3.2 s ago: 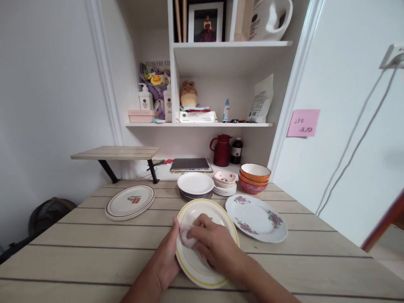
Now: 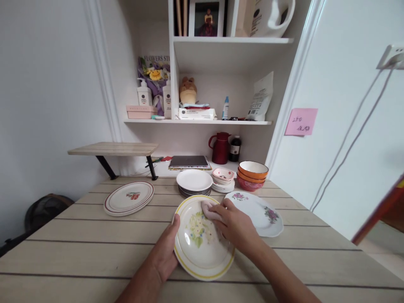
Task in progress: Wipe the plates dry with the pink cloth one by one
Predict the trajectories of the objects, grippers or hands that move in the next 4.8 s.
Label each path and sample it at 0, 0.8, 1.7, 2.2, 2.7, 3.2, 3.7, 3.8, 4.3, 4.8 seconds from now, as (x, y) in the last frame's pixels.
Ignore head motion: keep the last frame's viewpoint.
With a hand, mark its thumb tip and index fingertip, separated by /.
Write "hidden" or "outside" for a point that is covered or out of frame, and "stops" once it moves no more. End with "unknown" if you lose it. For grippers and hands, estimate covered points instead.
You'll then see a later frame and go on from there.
yellow-rimmed floral plate: (204, 238) (204, 237) (203, 236) (197, 228) (205, 240) (199, 227) (210, 247) (208, 244) (198, 228) (205, 245)
pink cloth: (210, 211) (205, 207) (191, 217) (208, 235) (200, 209) (199, 245) (205, 208) (210, 207) (191, 240) (199, 214)
right hand: (219, 223)/(211, 213) (212, 215)/(205, 206) (200, 225)/(192, 217) (215, 247)/(209, 240) (203, 218)/(200, 210) (208, 256)/(201, 249) (207, 216)/(205, 209) (215, 215)/(212, 208) (199, 254)/(194, 249) (198, 225)/(197, 204)

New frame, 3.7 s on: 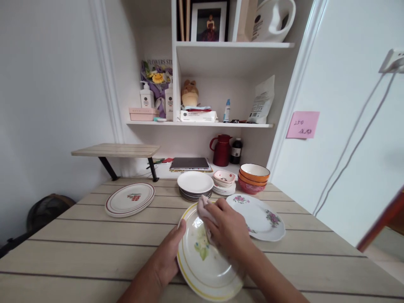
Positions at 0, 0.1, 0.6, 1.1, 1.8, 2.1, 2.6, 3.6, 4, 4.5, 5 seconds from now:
yellow-rimmed floral plate: (210, 250) (208, 247) (198, 231) (205, 248) (203, 249) (198, 249) (201, 245) (192, 241) (198, 233) (197, 234) (199, 231)
pink cloth: (205, 210) (210, 209) (191, 243) (199, 217) (201, 230) (195, 235) (202, 226) (214, 210) (193, 204) (200, 229) (195, 231)
left hand: (188, 221)/(199, 215) (186, 220)/(197, 214) (176, 215)/(191, 209) (188, 222)/(197, 217) (184, 223)/(192, 219) (182, 225)/(187, 221) (171, 209)/(170, 203) (203, 226)/(218, 207) (187, 218)/(196, 203) (192, 241)/(207, 223) (184, 245)/(196, 225)
right hand: (207, 219)/(205, 211) (215, 217)/(212, 210) (199, 257)/(194, 252) (198, 228)/(198, 206) (216, 222)/(208, 223) (213, 235)/(201, 234) (219, 241)/(206, 231) (213, 223)/(201, 217) (219, 218)/(204, 214) (220, 217)/(203, 216) (222, 215)/(205, 214)

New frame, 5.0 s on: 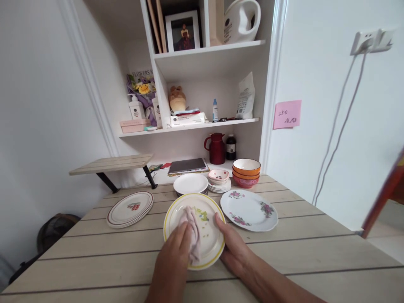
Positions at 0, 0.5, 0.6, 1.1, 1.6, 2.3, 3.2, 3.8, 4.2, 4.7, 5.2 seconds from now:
yellow-rimmed floral plate: (194, 231) (190, 241) (194, 235) (192, 239) (195, 235) (193, 242) (191, 243) (196, 234) (198, 234) (194, 243) (191, 252)
pink cloth: (191, 232) (195, 216) (185, 216) (201, 237) (189, 238) (186, 212) (199, 216) (203, 247) (194, 256) (182, 224) (210, 225)
left hand: (181, 247)/(192, 227) (183, 229)/(193, 212) (176, 229)/(185, 213) (193, 248)/(203, 230) (181, 250)/(190, 233) (180, 226)/(188, 209) (190, 229)/(199, 210) (195, 262)/(206, 244) (181, 269)/(199, 253) (178, 239)/(182, 217) (212, 244)/(217, 223)
right hand: (214, 214)/(200, 215) (211, 217)/(197, 217) (213, 215)/(198, 216) (212, 217)/(197, 218) (213, 214)/(200, 216) (213, 217)/(197, 218) (212, 217)/(197, 217) (217, 213)/(201, 216) (217, 214)/(204, 214) (212, 220)/(196, 220) (213, 217)/(193, 224)

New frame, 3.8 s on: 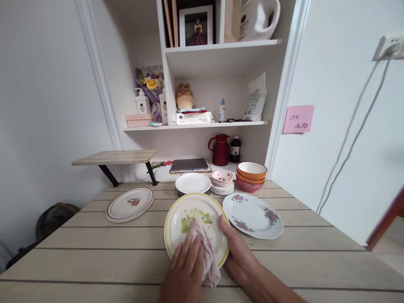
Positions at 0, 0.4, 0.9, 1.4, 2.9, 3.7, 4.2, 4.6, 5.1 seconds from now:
yellow-rimmed floral plate: (197, 235) (199, 235) (194, 244) (191, 254) (199, 239) (202, 233) (195, 244) (201, 235) (195, 245)
pink cloth: (204, 249) (195, 258) (183, 223) (212, 227) (186, 231) (186, 221) (214, 238) (186, 226) (214, 238)
left hand: (195, 265)/(207, 246) (180, 270)/(199, 255) (178, 239)/(183, 217) (213, 247)/(219, 226) (188, 247)/(188, 225) (184, 237)/(188, 218) (219, 260)/(216, 229) (187, 239)/(188, 221) (219, 255)/(217, 229)
right hand: (220, 216)/(203, 216) (220, 216)/(206, 215) (214, 222)/(198, 221) (216, 219)/(194, 224) (221, 215)/(204, 215) (222, 214)/(206, 214) (219, 218)/(201, 220) (222, 214)/(204, 216) (218, 218)/(201, 221)

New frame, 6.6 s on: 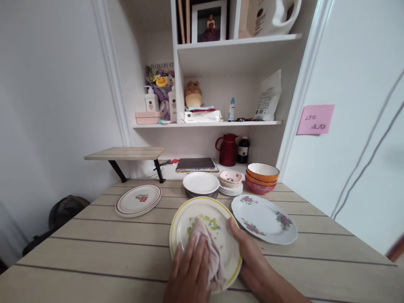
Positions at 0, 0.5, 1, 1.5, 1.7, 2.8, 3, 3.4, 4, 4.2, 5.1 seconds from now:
yellow-rimmed floral plate: (206, 245) (206, 242) (206, 240) (209, 233) (208, 236) (208, 239) (206, 245) (205, 251) (205, 249) (215, 229) (209, 226)
pink cloth: (208, 252) (209, 215) (222, 243) (200, 222) (204, 235) (190, 236) (195, 211) (208, 217) (191, 213) (189, 217) (177, 223)
left hand: (203, 269)/(210, 246) (209, 229)/(210, 211) (221, 259)/(224, 234) (195, 239)/(202, 218) (203, 251)/(209, 231) (191, 252)/(189, 230) (201, 232)/(198, 209) (210, 218)/(211, 203) (195, 210)/(196, 206) (190, 214)/(190, 210) (191, 219)/(186, 211)
right hand: (228, 219)/(210, 220) (230, 217)/(212, 217) (231, 217)/(212, 220) (233, 215)/(214, 215) (233, 215)/(214, 216) (230, 218)/(213, 217) (226, 220)/(209, 220) (225, 222)/(206, 224) (226, 221)/(211, 219) (236, 212)/(226, 208) (228, 224)/(217, 212)

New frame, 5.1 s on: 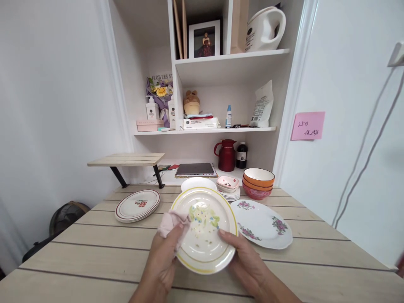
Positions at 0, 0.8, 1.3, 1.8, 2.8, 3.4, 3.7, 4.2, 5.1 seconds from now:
yellow-rimmed floral plate: (204, 231) (206, 241) (216, 221) (202, 234) (219, 220) (199, 238) (202, 245) (211, 232) (204, 236)
pink cloth: (173, 227) (187, 200) (189, 229) (170, 215) (193, 241) (167, 215) (182, 212) (176, 230) (176, 255)
left hand: (186, 223)/(182, 215) (196, 206)/(196, 201) (201, 225)/(194, 214) (184, 217)/(181, 206) (205, 235)/(195, 220) (177, 218)/(176, 208) (190, 222)/(193, 214) (189, 230)/(182, 218) (182, 240)/(184, 235)
right hand: (221, 227)/(212, 216) (224, 227)/(217, 212) (232, 218)/(230, 208) (223, 232)/(218, 209) (237, 216)/(234, 205) (220, 236)/(213, 214) (224, 230)/(217, 213) (229, 223)/(227, 208) (221, 229)/(219, 214)

